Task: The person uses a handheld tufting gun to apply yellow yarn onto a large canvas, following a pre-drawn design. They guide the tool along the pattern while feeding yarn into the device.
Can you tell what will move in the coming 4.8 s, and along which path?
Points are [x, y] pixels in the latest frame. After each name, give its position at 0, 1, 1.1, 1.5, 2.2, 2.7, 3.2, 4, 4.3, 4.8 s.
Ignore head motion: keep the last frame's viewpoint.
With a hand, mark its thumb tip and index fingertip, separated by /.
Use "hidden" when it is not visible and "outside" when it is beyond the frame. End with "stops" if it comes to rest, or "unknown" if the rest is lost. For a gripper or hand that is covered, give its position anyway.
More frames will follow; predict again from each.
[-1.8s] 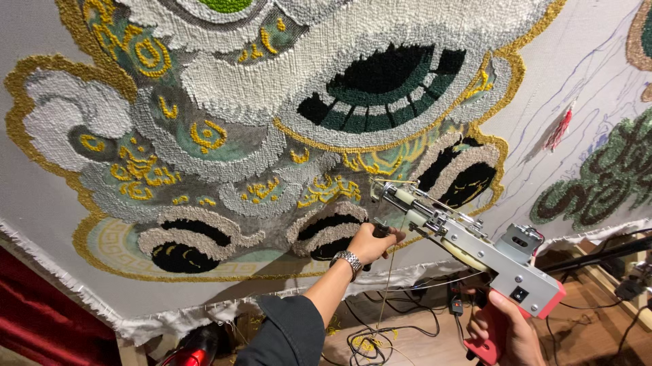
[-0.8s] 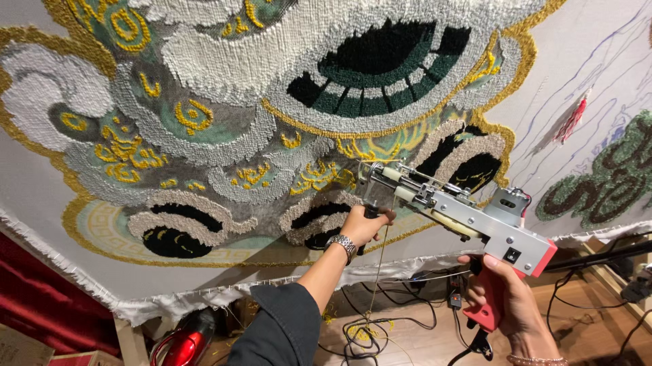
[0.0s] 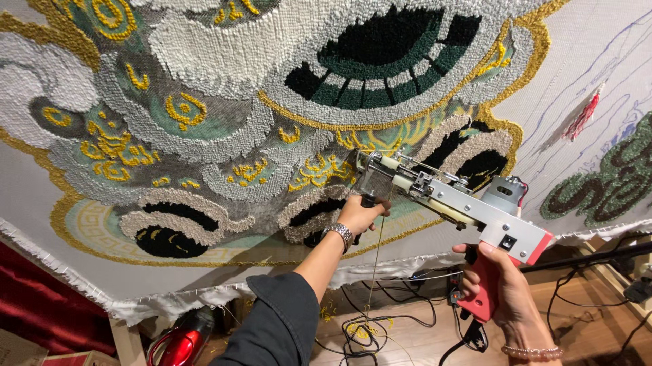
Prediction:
silver and red tufting gun: [466, 207] [423, 197] [422, 200] [418, 201] [416, 198] [423, 199] [429, 203] [484, 219] [501, 224] [496, 230]
yellow yarn strand: [377, 254] [360, 240] [359, 239] [358, 237] [353, 233] [349, 235] [369, 234] [372, 260] [383, 266] [388, 264]
left hand: [387, 206]/[386, 207] [370, 184]/[359, 197] [369, 181]/[359, 197] [365, 178]/[354, 193] [360, 173]/[349, 190] [360, 175]/[345, 191] [362, 173]/[346, 192] [395, 206]/[405, 203] [402, 212]/[409, 208] [354, 164]/[363, 168]
right hand: [485, 246]/[456, 251] [423, 235]/[432, 220] [427, 238]/[441, 233] [430, 242]/[452, 240] [419, 239]/[423, 229] [421, 240]/[428, 248] [417, 238]/[423, 262] [506, 259]/[488, 264] [523, 274]/[489, 265] [517, 280]/[494, 273]

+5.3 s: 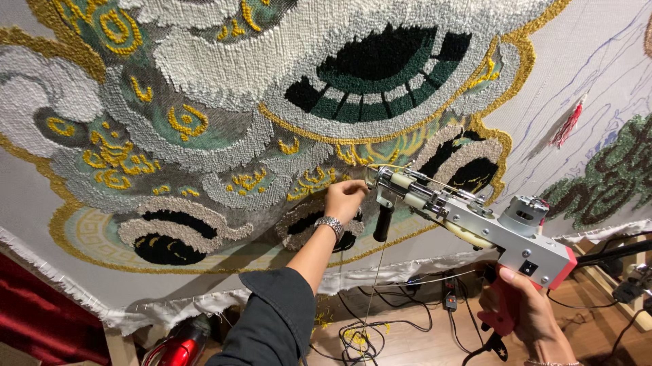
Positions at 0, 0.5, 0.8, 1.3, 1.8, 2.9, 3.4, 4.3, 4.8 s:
silver and red tufting gun: [482, 227] [468, 217] [464, 214] [457, 209] [429, 193] [405, 197] [408, 195] [485, 217] [494, 220]
yellow yarn strand: [380, 264] [372, 265] [370, 263] [370, 258] [355, 245] [345, 238] [356, 236] [375, 261] [380, 261]
left hand: [362, 191]/[365, 188] [395, 213]/[394, 206] [393, 214]/[390, 207] [386, 208]/[382, 200] [360, 194]/[357, 201] [341, 189]/[342, 182] [342, 188]/[342, 180] [396, 214]/[393, 226] [355, 171]/[365, 179]
right hand: [505, 272]/[490, 274] [491, 259]/[465, 259] [487, 254]/[460, 257] [477, 248]/[455, 249] [431, 233]/[436, 233] [413, 237]/[420, 225] [411, 237]/[421, 228] [518, 266]/[489, 256] [526, 274]/[512, 260]

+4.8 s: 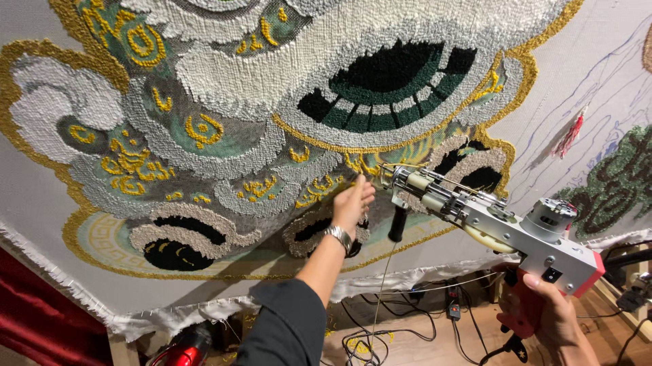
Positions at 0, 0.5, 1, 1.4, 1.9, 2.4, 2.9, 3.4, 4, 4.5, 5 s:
silver and red tufting gun: [499, 228] [490, 231] [480, 227] [471, 222] [467, 217] [463, 214] [442, 204] [414, 201] [410, 209] stops
yellow yarn strand: [387, 266] [394, 268] [380, 275] [379, 272] [375, 269] [375, 267] [369, 258] [356, 247] [362, 246] [365, 245] [358, 242]
left hand: [364, 178]/[373, 186] [380, 212]/[382, 200] [402, 227]/[399, 233] [392, 227]/[385, 236] [387, 223]/[387, 229] [383, 223]/[379, 229] [381, 206]/[372, 209] [365, 190]/[346, 201] [355, 185]/[356, 202] [357, 189]/[354, 199] [357, 187]/[350, 193]
right hand: [530, 281]/[516, 267] [519, 278]/[503, 280] [507, 269]/[482, 267] [499, 260]/[469, 262] [494, 254]/[466, 257] [488, 248]/[472, 242] [449, 242]/[444, 242] [424, 243]/[438, 238] [430, 251]/[435, 225] [427, 248]/[440, 234] [414, 246]/[419, 235]

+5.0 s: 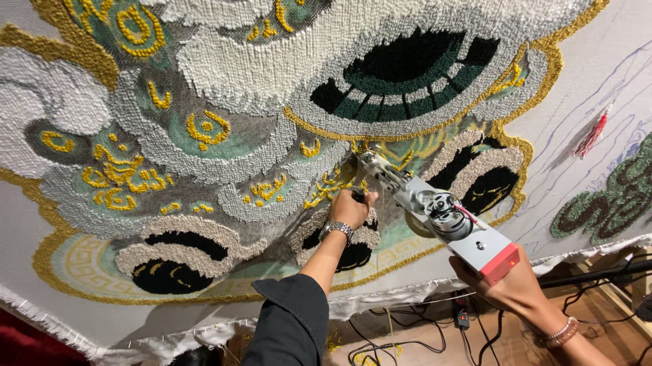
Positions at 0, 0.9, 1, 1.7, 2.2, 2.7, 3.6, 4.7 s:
silver and red tufting gun: [440, 215] [435, 215] [437, 214] [435, 210] [438, 207] [445, 205] [458, 206] [540, 255]
yellow yarn strand: [383, 258] [389, 256] [391, 256] [386, 256] [383, 255] [395, 254] [425, 255] [435, 280]
left hand: [377, 194]/[367, 202] [377, 193]/[370, 199] [374, 191]/[372, 197] [374, 192]/[362, 198] [373, 189]/[361, 196] [375, 184]/[365, 191] [378, 182]/[369, 191] [396, 191]/[397, 195]
right hand: [455, 264]/[459, 250] [451, 267]/[472, 263] [454, 265]/[474, 256] [453, 259]/[473, 250] [449, 254]/[458, 234] [449, 252]/[457, 258] [459, 250]/[456, 254] [575, 312]/[546, 305]

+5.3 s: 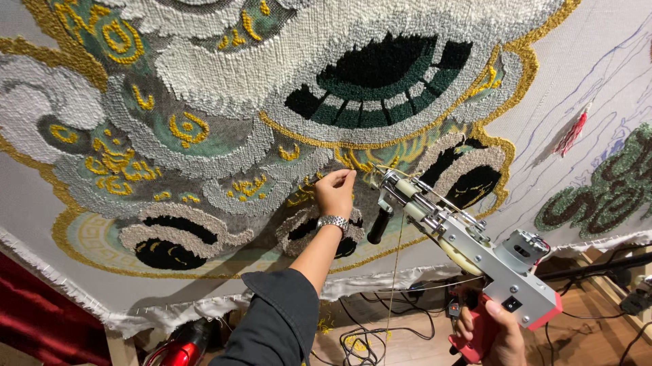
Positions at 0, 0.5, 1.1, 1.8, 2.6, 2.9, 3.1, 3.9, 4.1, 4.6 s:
silver and red tufting gun: [475, 251] [475, 254] [473, 256] [470, 241] [465, 237] [463, 235] [461, 233] [426, 213] [411, 217] [402, 215]
yellow yarn strand: [395, 266] [393, 266] [388, 268] [373, 273] [373, 272] [371, 271] [371, 270] [365, 257] [364, 257] [361, 250]
left hand: [353, 172]/[349, 172] [360, 188]/[358, 188] [357, 181]/[358, 182] [394, 225]/[389, 223] [383, 231]/[374, 240] [381, 229]/[373, 239] [378, 226]/[377, 234] [373, 202]/[366, 208] [366, 197]/[361, 200] [341, 185]/[351, 189]
right hand: [491, 305]/[465, 290] [491, 311]/[463, 293] [491, 312]/[462, 297] [494, 287]/[467, 283] [490, 284]/[468, 274] [487, 279]/[461, 273] [482, 278]/[452, 275] [432, 262]/[435, 251] [420, 263]/[437, 258] [414, 260]/[425, 242]

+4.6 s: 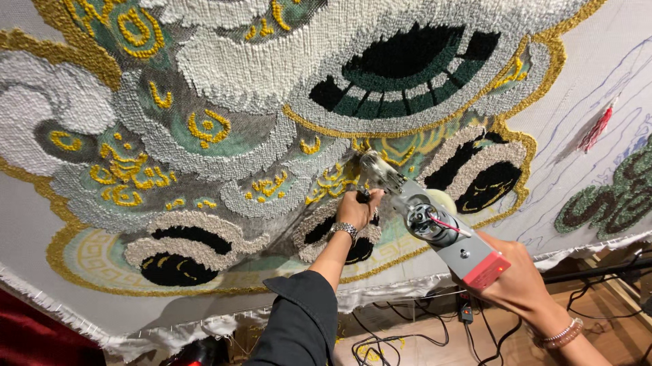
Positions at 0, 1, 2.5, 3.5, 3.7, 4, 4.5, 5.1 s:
silver and red tufting gun: [432, 221] [431, 212] [431, 211] [504, 220] [528, 233] [562, 245] [501, 132] [378, 175]
yellow yarn strand: [389, 258] [398, 256] [394, 254] [406, 267] [413, 281] [426, 310] [416, 266] [533, 192]
left hand: [360, 190]/[372, 193] [375, 190]/[368, 201] [369, 183]/[368, 194] [412, 221]/[421, 216] [432, 225]/[435, 227] [442, 237]/[441, 245] [388, 174]/[380, 197] [297, 217]/[294, 242]
right hand: [457, 269]/[468, 250] [445, 265]/[453, 256] [443, 265]/[449, 250] [544, 276]/[504, 266] [574, 286]/[527, 276] outside/[567, 278] [449, 336]/[472, 352] outside

